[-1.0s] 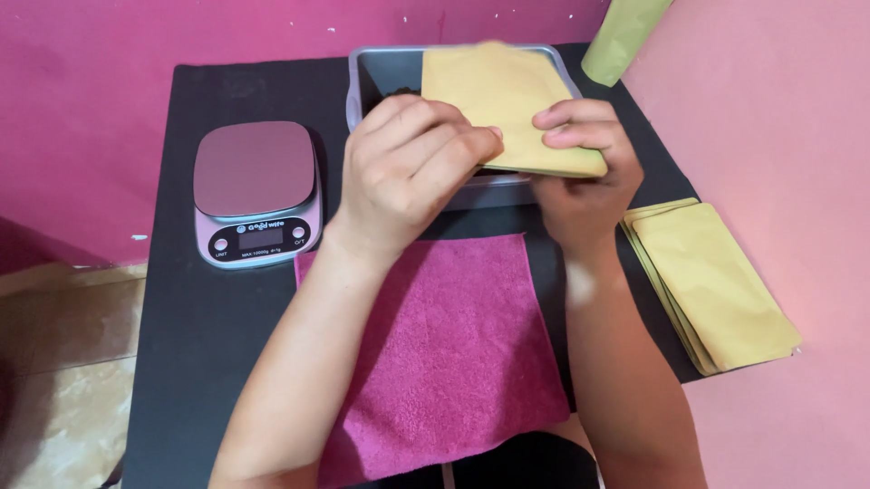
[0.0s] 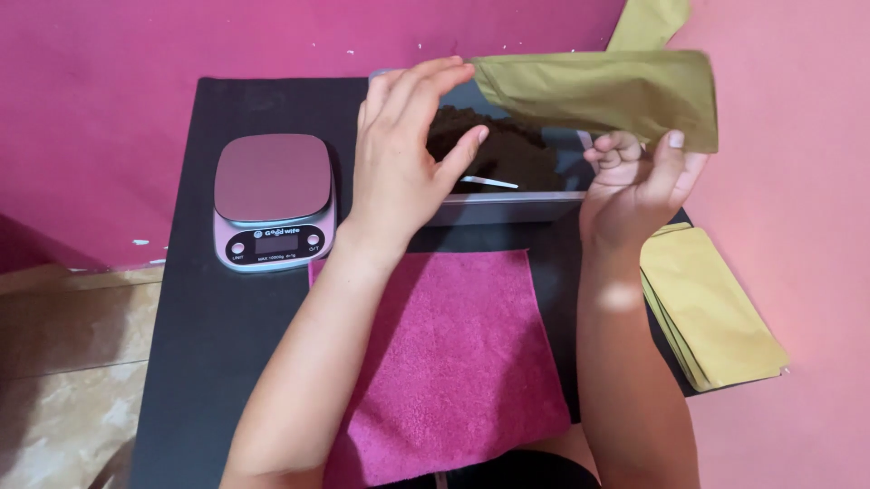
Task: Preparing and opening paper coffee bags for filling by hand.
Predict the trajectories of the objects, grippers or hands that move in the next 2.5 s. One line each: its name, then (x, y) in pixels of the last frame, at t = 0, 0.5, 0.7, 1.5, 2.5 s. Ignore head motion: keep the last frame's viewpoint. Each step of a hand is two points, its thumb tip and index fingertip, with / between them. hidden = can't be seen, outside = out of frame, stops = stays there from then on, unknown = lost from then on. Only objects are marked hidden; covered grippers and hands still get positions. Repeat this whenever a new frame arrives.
yellow paper coffee bag: (605, 95) (615, 66) (555, 78) (745, 224) (714, 308)
left hand: (481, 124)/(468, 73) (477, 126)/(426, 60) (489, 130)/(422, 39) (477, 155)/(433, 25) (458, 166)/(416, 49)
right hand: (672, 136)/(685, 111) (671, 130)/(647, 133) (628, 123)/(596, 108) (769, 310)/(821, 321) (743, 351)/(754, 343)

